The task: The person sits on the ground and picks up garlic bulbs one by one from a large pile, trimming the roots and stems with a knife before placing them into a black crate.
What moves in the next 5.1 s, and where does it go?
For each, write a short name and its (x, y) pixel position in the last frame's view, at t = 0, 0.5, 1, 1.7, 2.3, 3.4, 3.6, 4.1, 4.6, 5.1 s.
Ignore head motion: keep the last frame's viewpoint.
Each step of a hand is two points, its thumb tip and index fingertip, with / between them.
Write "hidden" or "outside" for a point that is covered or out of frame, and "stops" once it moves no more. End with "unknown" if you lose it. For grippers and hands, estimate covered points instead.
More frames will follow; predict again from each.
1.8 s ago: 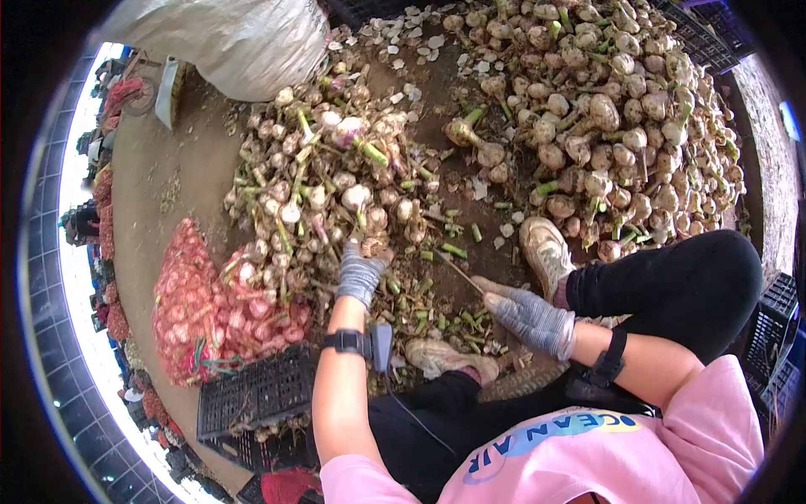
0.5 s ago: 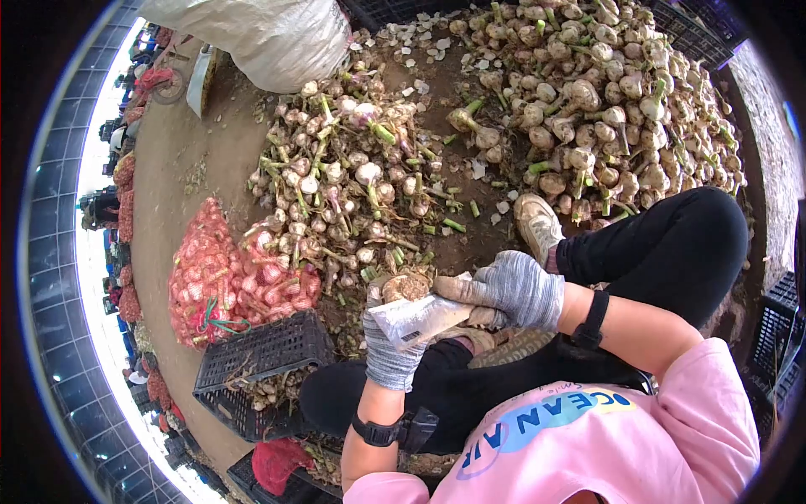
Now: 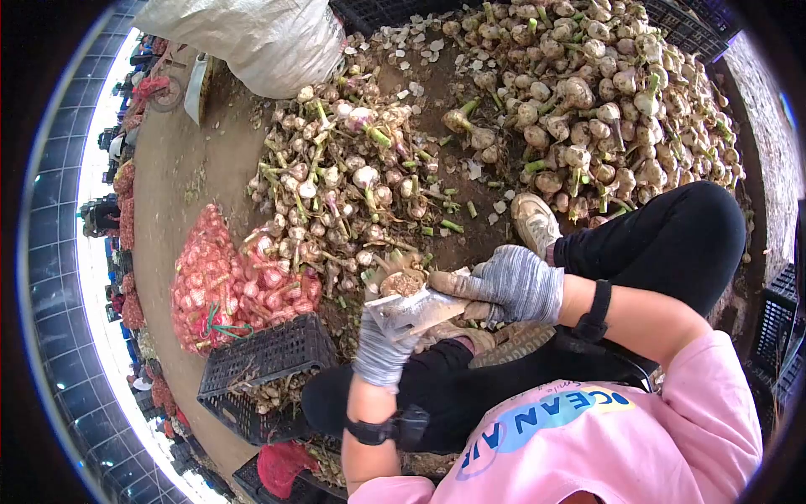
broad-bladed knife: (422, 310) (424, 310) (431, 228) (462, 255) (448, 228) (368, 359) (385, 347) (424, 230) (471, 223) (473, 220)
garlic bulb: (402, 283) (396, 288) (366, 294) (341, 298) hidden hidden hidden hidden hidden hidden
garlic bulb: (365, 178) (365, 178) (365, 178) (365, 178) (365, 173) (378, 297) (386, 301) (395, 308) (371, 312) hidden
left hand: (430, 311)/(418, 288) (430, 303)/(397, 279) (408, 297)/(355, 266) (361, 288)/(354, 290) (384, 167)/(361, 176) (375, 304)/(391, 272) (368, 308)/(390, 269) (423, 325)/(380, 283) (402, 305)/(385, 307) (279, 274)/(253, 238)
right hand: (469, 314)/(432, 277) (467, 307)/(432, 272) (469, 258)/(457, 223) (488, 269)/(488, 255) (467, 243)/(468, 234) (438, 366)/(381, 334) (447, 355)/(397, 324) (470, 267)/(454, 230) (493, 246)/(485, 224) (501, 237)/(490, 225)

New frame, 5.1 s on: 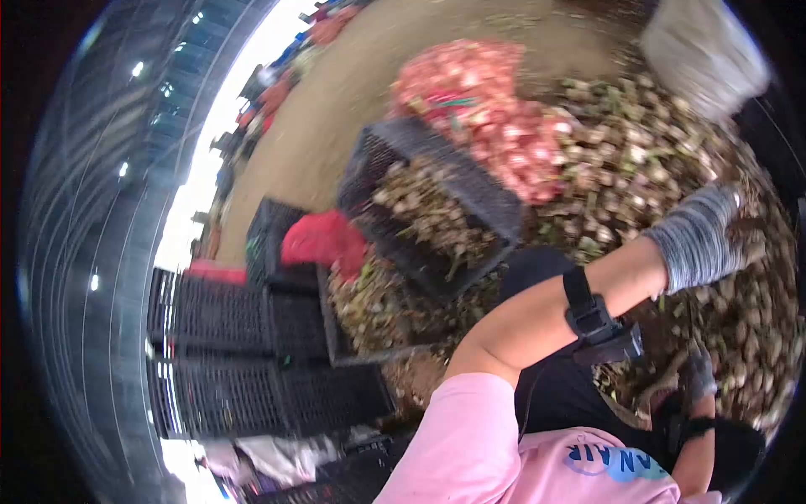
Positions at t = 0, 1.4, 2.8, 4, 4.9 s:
broad-bladed knife: (693, 325) hidden (681, 301) (676, 302) (676, 294)
garlic bulb: hidden hidden (624, 193) (349, 194) hidden
left hand: (751, 257)/(735, 202) (619, 160)/(652, 167) (641, 220)/(637, 188) (379, 181)/(359, 177) (586, 182)/(586, 198)
right hand: (691, 354)/(691, 340) (708, 330)/(695, 325) (682, 320)/(683, 314) (678, 322)/(680, 307) (680, 310)/(680, 309)

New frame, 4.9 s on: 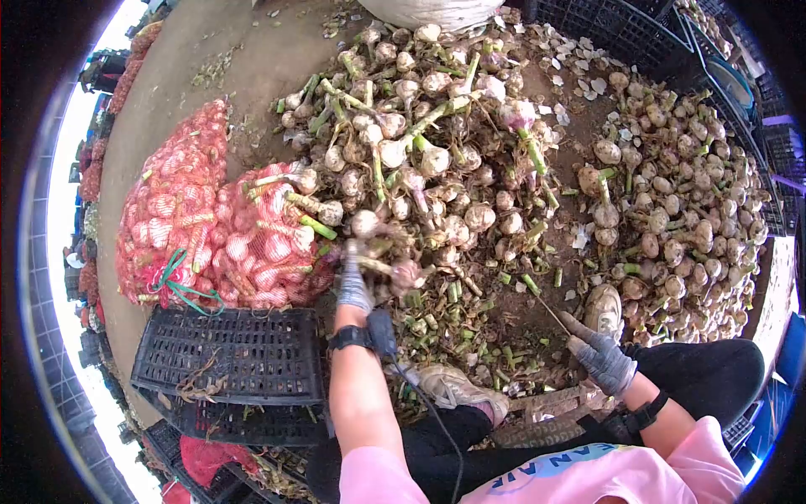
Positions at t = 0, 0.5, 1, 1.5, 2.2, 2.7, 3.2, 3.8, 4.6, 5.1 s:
broad-bladed knife: (553, 315) (563, 332) (559, 320) (561, 337) (629, 453) outside (574, 481) (626, 433) (592, 329) (583, 341)
garlic bulb: hidden (449, 257) (449, 257) (479, 310) (541, 407) (587, 445) (551, 423) (547, 451) hidden hidden
garlic bulb: hidden hidden hidden hidden hidden hidden hidden hidden (447, 294) (459, 311)
left hand: (351, 244)/(368, 249) (509, 223)/(489, 208) (404, 265)/(391, 276) (472, 290)/(463, 282) (561, 417)/(575, 397) (621, 465)/(614, 436) (586, 449)/(567, 421) (564, 480)/(543, 445) (471, 301)/(443, 303) (468, 330)/(455, 301)
right hand: (570, 346)/(567, 321) (578, 361)/(573, 330) (576, 348)/(570, 322) (584, 375)/(576, 336) (644, 464)/(654, 429) (614, 501)/(628, 485) (603, 463)/(612, 450) (643, 464)/(622, 419) (608, 362)/(588, 339) (599, 377)/(586, 345)

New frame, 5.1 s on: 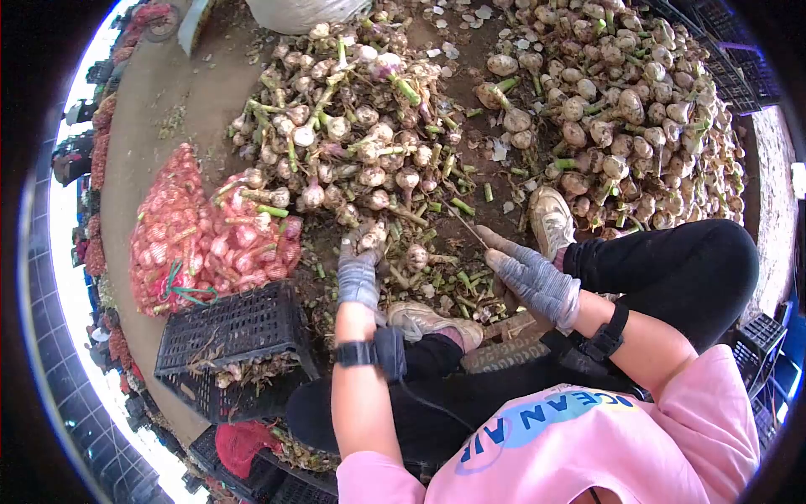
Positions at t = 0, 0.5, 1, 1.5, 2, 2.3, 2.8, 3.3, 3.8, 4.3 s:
broad-bladed knife: (466, 226) (420, 423) (491, 273) (467, 325) (493, 226) (489, 224) (451, 342) (425, 467) (469, 343) (506, 265)
garlic bulb: (370, 236) (398, 349) (400, 425) (336, 370) hidden hidden hidden hidden hidden hidden
garlic bulb: (417, 257) (417, 257) (417, 257) (417, 257) (417, 257) (414, 257) (383, 313) (413, 402) (415, 398) (423, 392)
left hand: (382, 250)/(368, 229) (456, 354)/(418, 325) (426, 413)/(383, 380) (330, 377)/(310, 349) (410, 233)/(392, 231) (423, 256)/(393, 254) (427, 343)/(362, 264) (485, 432)/(394, 367) (464, 405)/(409, 379) (446, 413)/(408, 352)
right hand: (491, 256)/(484, 233) (495, 422)/(448, 394) (527, 322)/(516, 269) (493, 355)/(473, 313) (512, 255)/(502, 240) (510, 253)/(499, 238) (522, 378)/(498, 314) (505, 448)/(450, 445) (542, 370)/(518, 314) (557, 299)/(537, 253)

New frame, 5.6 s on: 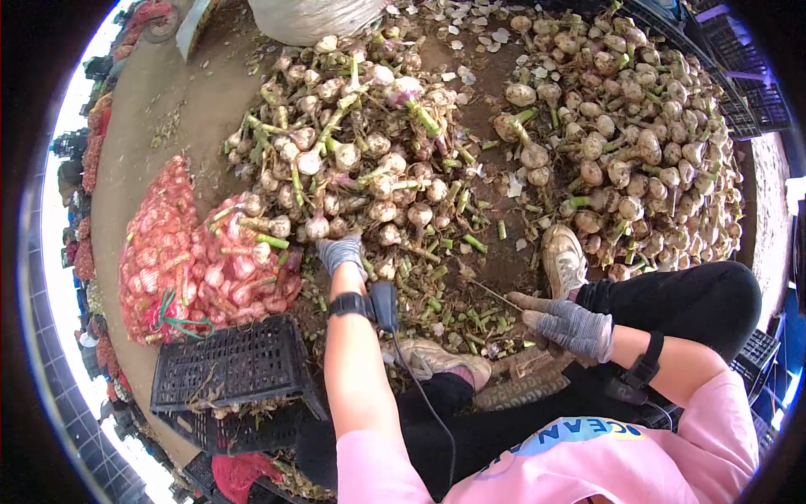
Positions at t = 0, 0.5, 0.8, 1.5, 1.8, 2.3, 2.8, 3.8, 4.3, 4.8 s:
broad-bladed knife: (496, 296) (491, 308) (511, 403) (490, 499) (493, 482) (489, 433) (531, 346) (537, 304) (509, 392) (512, 311)
large garlic bulb: (338, 231) (395, 302) (431, 409) (495, 444) (487, 447) (469, 400) (467, 469) (484, 462) (462, 430) (720, 223)
left hand: (355, 230)/(333, 234) (425, 334)/(384, 268) (485, 442)/(406, 351) (540, 466)/(482, 392) (534, 454)/(475, 405) (521, 407)/(462, 377) (521, 476)/(438, 432) (532, 442)/(470, 441) (527, 455)/(504, 441) (531, 281)/(495, 224)
right hand: (527, 317)/(517, 302) (542, 349)/(519, 303) (566, 425)/(547, 372) (555, 463)/(530, 482) (552, 450)/(521, 462) (540, 419)/(511, 402) (576, 383)/(557, 318) (578, 340)/(569, 287) (559, 411)/(522, 370) (524, 324)/(508, 302)

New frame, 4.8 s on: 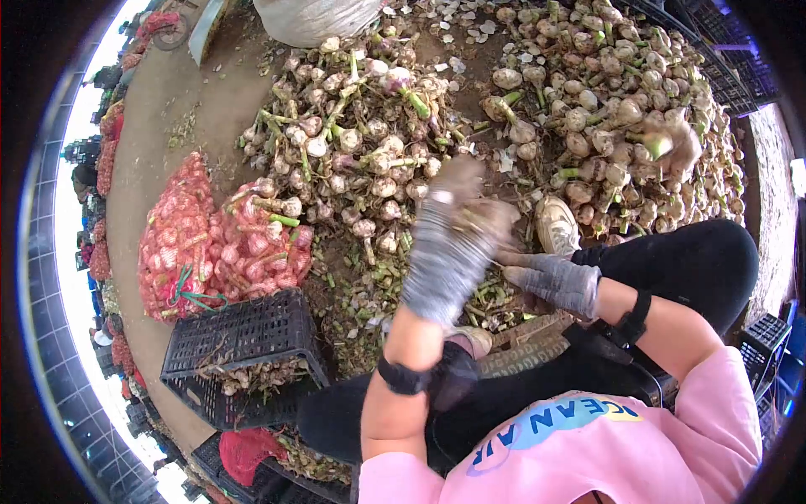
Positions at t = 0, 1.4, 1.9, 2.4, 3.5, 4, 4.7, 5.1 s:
broad-bladed knife: (495, 262) (450, 387) (496, 211) (460, 318) (458, 245) (457, 341) (454, 376) (480, 271)
garlic bulb: (364, 229) (473, 339) (441, 367) (441, 362) hidden hidden hidden hidden
garlic bulb: hidden hidden (418, 271) (418, 271) (381, 237) (393, 302) (445, 325) (437, 368)
left hand: (494, 212)/(459, 166) (502, 361)/(458, 296) (467, 359)/(420, 312) (505, 376)/(484, 348) (395, 241)/(383, 226) (418, 336)/(404, 274) (480, 346)/(463, 316) (481, 372)/(451, 351)
right hand: (506, 271)/(493, 256) (518, 380)/(478, 364) (532, 250)/(518, 208) (524, 329)/(490, 297) (501, 272)/(484, 242) (531, 363)/(500, 307) (522, 370)/(482, 346) (545, 309)/(514, 255)

